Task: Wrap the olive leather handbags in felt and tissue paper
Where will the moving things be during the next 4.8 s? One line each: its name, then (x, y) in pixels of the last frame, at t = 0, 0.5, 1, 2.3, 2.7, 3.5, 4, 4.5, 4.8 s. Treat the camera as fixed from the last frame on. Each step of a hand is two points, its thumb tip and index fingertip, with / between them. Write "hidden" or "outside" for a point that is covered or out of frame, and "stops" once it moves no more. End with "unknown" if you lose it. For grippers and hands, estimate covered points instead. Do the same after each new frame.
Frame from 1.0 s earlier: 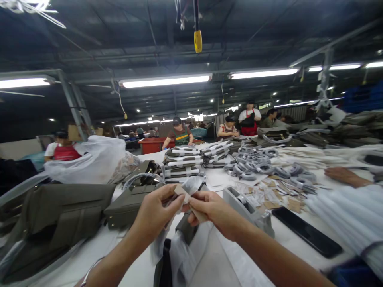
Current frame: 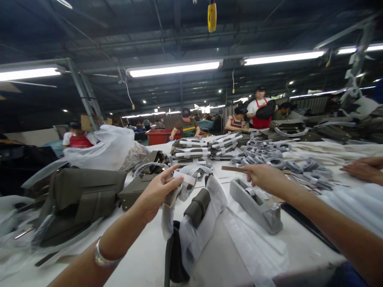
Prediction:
olive handbag with wrapped buckle strap and tissue: (193, 223) (193, 232) (194, 234) (192, 233) (190, 236) (191, 236) (195, 236) (197, 235) (201, 230)
small white protective patch: (186, 179) (196, 184) (199, 185) (190, 183) (187, 183) (186, 178) (189, 180) (192, 182) (183, 181)
left hand: (186, 176)/(180, 166) (197, 187)/(193, 164) (200, 188)/(192, 164) (190, 181)/(196, 176) (193, 181)/(190, 175) (183, 178)/(188, 177) (188, 195)/(191, 175) (198, 186)/(196, 184) (187, 182)/(187, 182)
right hand: (249, 177)/(242, 176) (209, 180)/(198, 188) (206, 182)/(198, 184) (193, 181)/(188, 183) (192, 182)/(191, 185) (189, 182)/(186, 185) (191, 183)/(185, 181) (196, 184)/(191, 188) (229, 181)/(226, 184)

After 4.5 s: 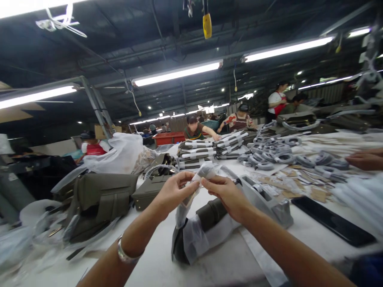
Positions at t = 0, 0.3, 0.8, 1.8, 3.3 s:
small white protective patch: (197, 179) (189, 179) (191, 179) (200, 187) (204, 190)
left hand: (202, 181)/(200, 181) (192, 178)/(193, 179) (194, 179)/(194, 178) (202, 186)/(200, 185) (207, 193)/(205, 192)
right hand: (200, 180)/(196, 184) (233, 177)/(231, 180) unknown

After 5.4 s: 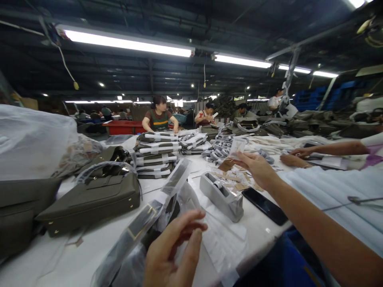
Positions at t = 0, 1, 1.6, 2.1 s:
brown hang tag with string: (226, 165) (215, 250) (199, 277) outside
left hand: (203, 225)/(202, 208) (197, 213)/(202, 224) (191, 222)/(201, 232) (125, 283)/(140, 279)
right hand: (235, 152)/(228, 157) (220, 218)/(214, 210) (209, 248)/(212, 215) (179, 275)/(172, 280)

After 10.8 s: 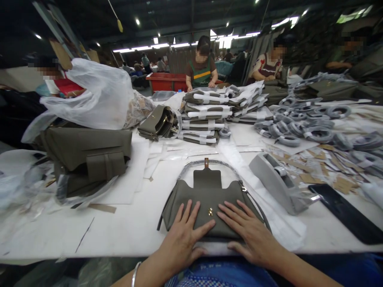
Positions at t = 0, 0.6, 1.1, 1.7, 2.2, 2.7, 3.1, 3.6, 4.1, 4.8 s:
white tissue paper sheet: (135, 171) (135, 171) (135, 171) (131, 163) (203, 190) (228, 204) (201, 196) (210, 208) stops
left hand: (201, 253)/(213, 222) (208, 259)/(213, 226) (205, 238)/(212, 223) (203, 220)/(207, 209) (206, 246)/(209, 219) (205, 242)/(212, 220) (202, 243)/(212, 221) (202, 243)/(208, 222) (210, 249)/(216, 241) (205, 224)/(209, 205)
right hand: (230, 243)/(218, 215) (211, 207)/(212, 217) (145, 194)/(137, 193) (135, 167)/(128, 169) (207, 218)/(196, 203) (240, 250)/(219, 216) (218, 216)/(200, 205) (228, 231)/(203, 213) (221, 232)/(203, 210) (228, 217)/(209, 208)

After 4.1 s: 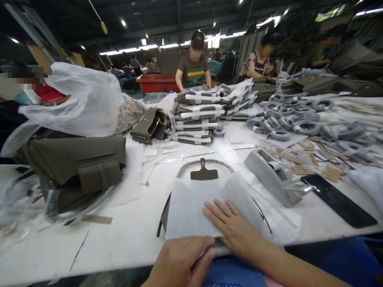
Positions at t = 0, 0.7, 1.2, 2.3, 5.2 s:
left hand: (211, 252)/(218, 242) (205, 226)/(208, 206) (206, 227)/(208, 207) (205, 230)/(207, 205) unknown
right hand: (222, 232)/(203, 212) (228, 216)/(209, 209) (230, 221)/(210, 217) (223, 220)/(213, 200) unknown

